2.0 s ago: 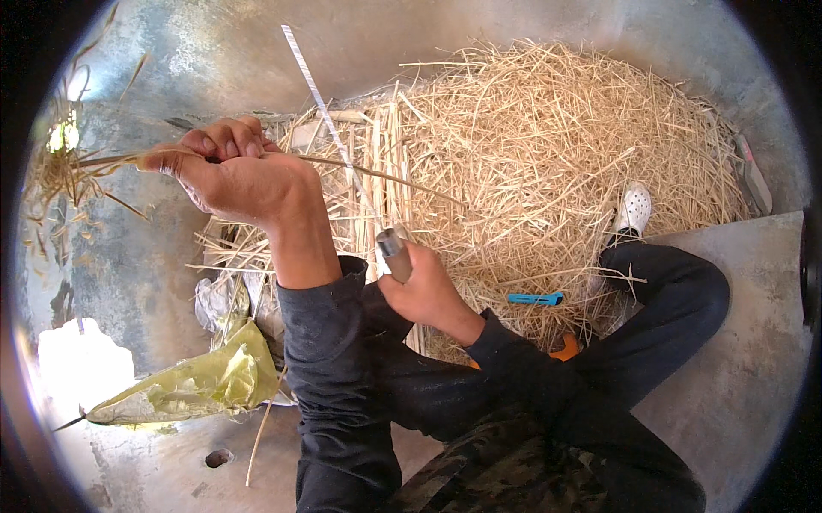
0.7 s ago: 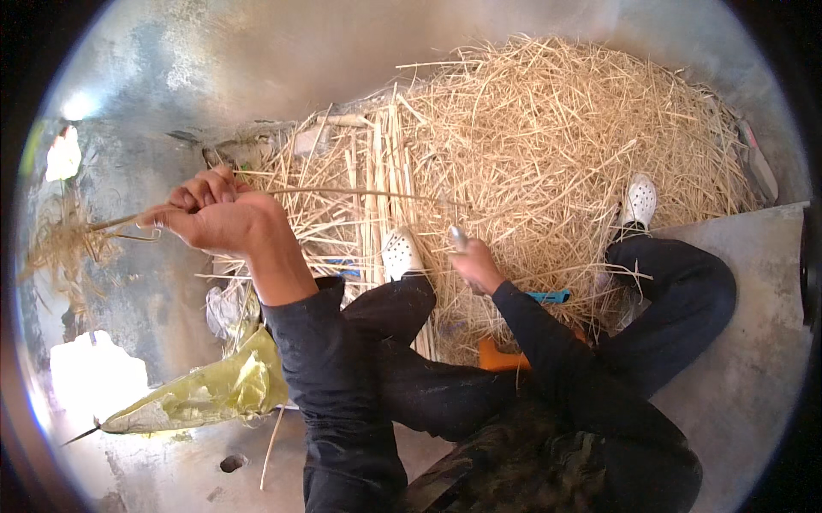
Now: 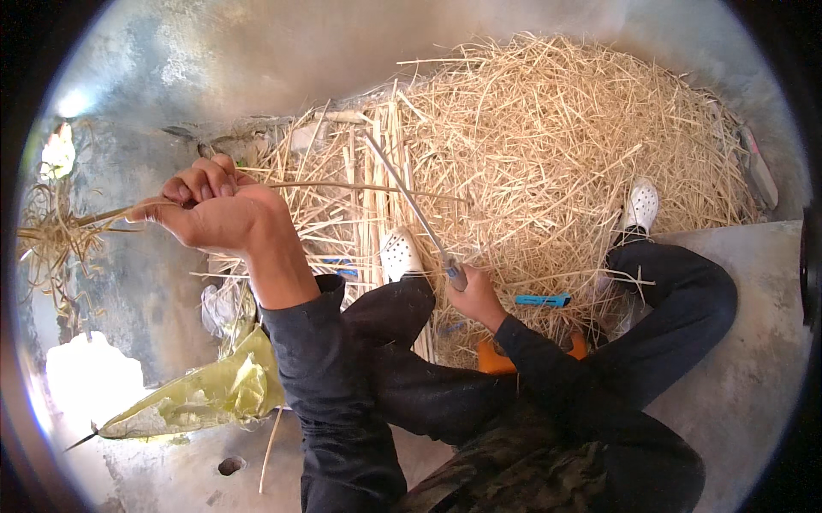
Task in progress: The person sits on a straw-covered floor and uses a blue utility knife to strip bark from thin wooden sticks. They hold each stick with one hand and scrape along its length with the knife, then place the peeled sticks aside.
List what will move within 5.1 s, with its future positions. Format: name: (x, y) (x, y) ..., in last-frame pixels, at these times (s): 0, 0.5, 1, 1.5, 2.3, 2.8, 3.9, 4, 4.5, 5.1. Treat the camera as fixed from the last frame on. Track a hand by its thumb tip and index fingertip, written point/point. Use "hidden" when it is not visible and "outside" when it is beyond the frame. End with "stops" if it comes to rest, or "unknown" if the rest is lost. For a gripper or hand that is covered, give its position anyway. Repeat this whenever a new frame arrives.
long knife with wooden handle: (419, 214) (479, 246) (428, 222) (478, 249) (481, 246) (449, 239) (485, 263) (472, 274) (447, 260) (476, 267)
thin stick with frayed tuft: (283, 185) (279, 190) (288, 183) (280, 193) (267, 185) (260, 202) (249, 214) (253, 214) (259, 223) (262, 219)
left hand: (131, 224)/(182, 196) (114, 221)/(170, 193) (125, 205)/(186, 174) (125, 214)/(186, 189) (108, 217)/(163, 193) (111, 232)/(157, 208) (111, 249)/(164, 227) (111, 249)/(165, 225) (111, 251)/(172, 233) (110, 261)/(174, 243)
right hand: (457, 283)/(458, 274) (478, 291)/(485, 295) (459, 297)/(464, 292) (479, 292)/(478, 293) (478, 294)/(483, 297) (472, 301)/(477, 297) (480, 294)/(479, 292) (468, 298)/(468, 297) (447, 293)/(449, 299) (469, 290)/(472, 291)

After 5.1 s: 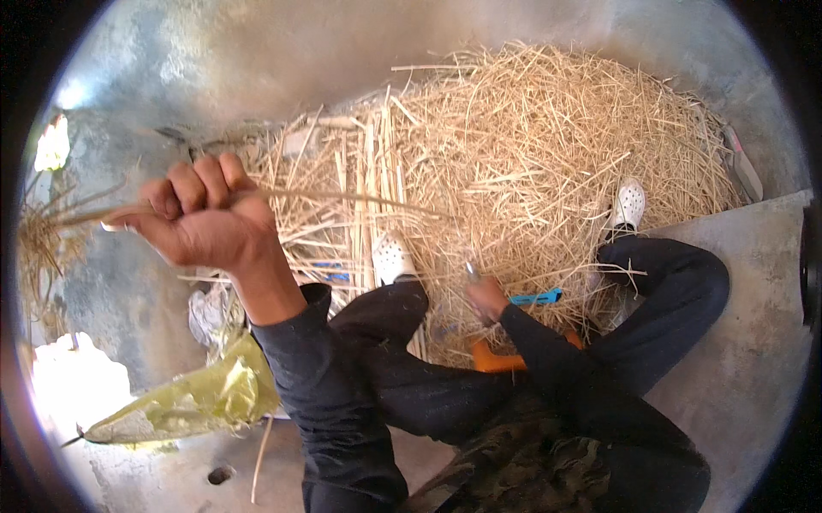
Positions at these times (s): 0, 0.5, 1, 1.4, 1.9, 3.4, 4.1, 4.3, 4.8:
long knife with wooden handle: (469, 265) (465, 247) (473, 255) (443, 250) (481, 255) (532, 235) (494, 222) (464, 201) (480, 249)
thin stick with frayed tuft: (272, 194) (272, 190) (279, 177) (256, 195) (251, 145) hidden hidden hidden hidden
long thin wooden stick: hidden hidden hidden hidden hidden (114, 277) (242, 170) (267, 157) (309, 117)
left hand: (109, 226)/(177, 215) (118, 206)/(184, 210) (128, 188)/(194, 196) (128, 207)/(189, 205) (335, 183)/(355, 184) (228, 241)/(225, 242) (350, 183)/(350, 179) (358, 175)/(355, 170) (379, 139)/(377, 139)
right hand: (463, 289)/(465, 290) (466, 293)/(468, 298) (471, 295)/(475, 299) (461, 294)/(462, 291) (486, 294)/(491, 295) (526, 295)/(531, 298) (511, 282)/(514, 277) (491, 270)/(495, 269) (484, 279)/(487, 275)

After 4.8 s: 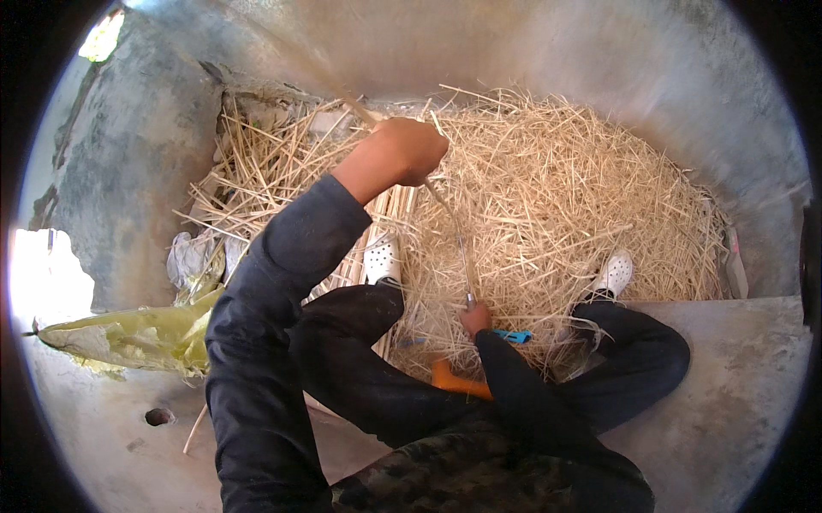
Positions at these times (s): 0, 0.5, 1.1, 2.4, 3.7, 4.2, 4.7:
long knife with wooden handle: (466, 276) (471, 216) (464, 269) (458, 287) (474, 256) (464, 282) (459, 198)
long thin wooden stick: (357, 109) (328, 116) (307, 124) (316, 126) (295, 135) (318, 124) (296, 134)
left hand: (413, 150)/(410, 149) (377, 164)/(382, 155) (366, 165)/(369, 158) (386, 182)/(389, 173) (359, 177)/(353, 172) (385, 173)/(382, 175) (359, 176)/(357, 175)
right hand: (463, 304)/(466, 301) (459, 295)/(463, 290) (462, 297)/(467, 300) (447, 322)/(450, 324) (457, 302)/(462, 307) (460, 303)/(463, 305) (450, 290)/(454, 290)

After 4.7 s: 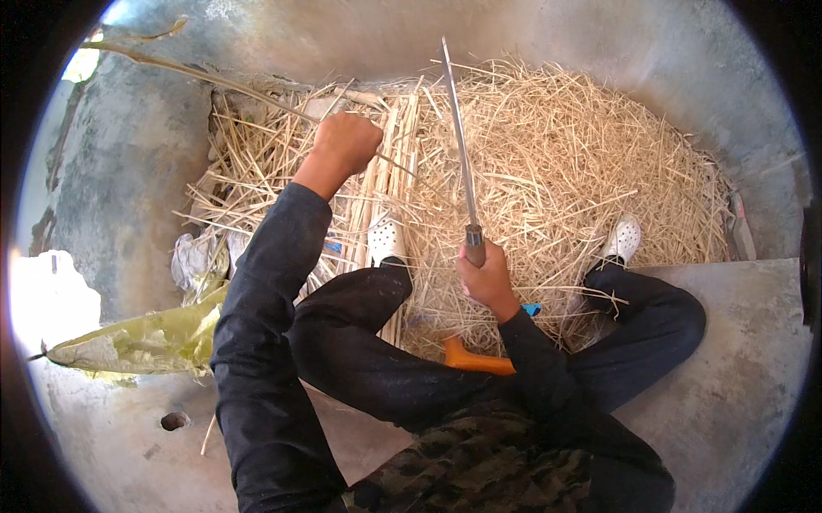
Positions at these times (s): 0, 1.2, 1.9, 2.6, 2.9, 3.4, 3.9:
long knife with wooden handle: (464, 167) (469, 259) (539, 255) (539, 259) (528, 253) (453, 208) (431, 178)
long thin wooden stick: (293, 112) (317, 109) (218, 104) (288, 61) (328, 73) (399, 77) (389, 87)
left hand: (360, 149)/(358, 149) (387, 149)/(382, 153) (200, 61)/(217, 63) unknown
right hand: (460, 261)/(464, 261) (458, 291)/(459, 295) (529, 307)/(532, 307) (522, 307)/(526, 309) (515, 309)/(519, 310) (447, 299)/(449, 295) (438, 276)/(444, 275)

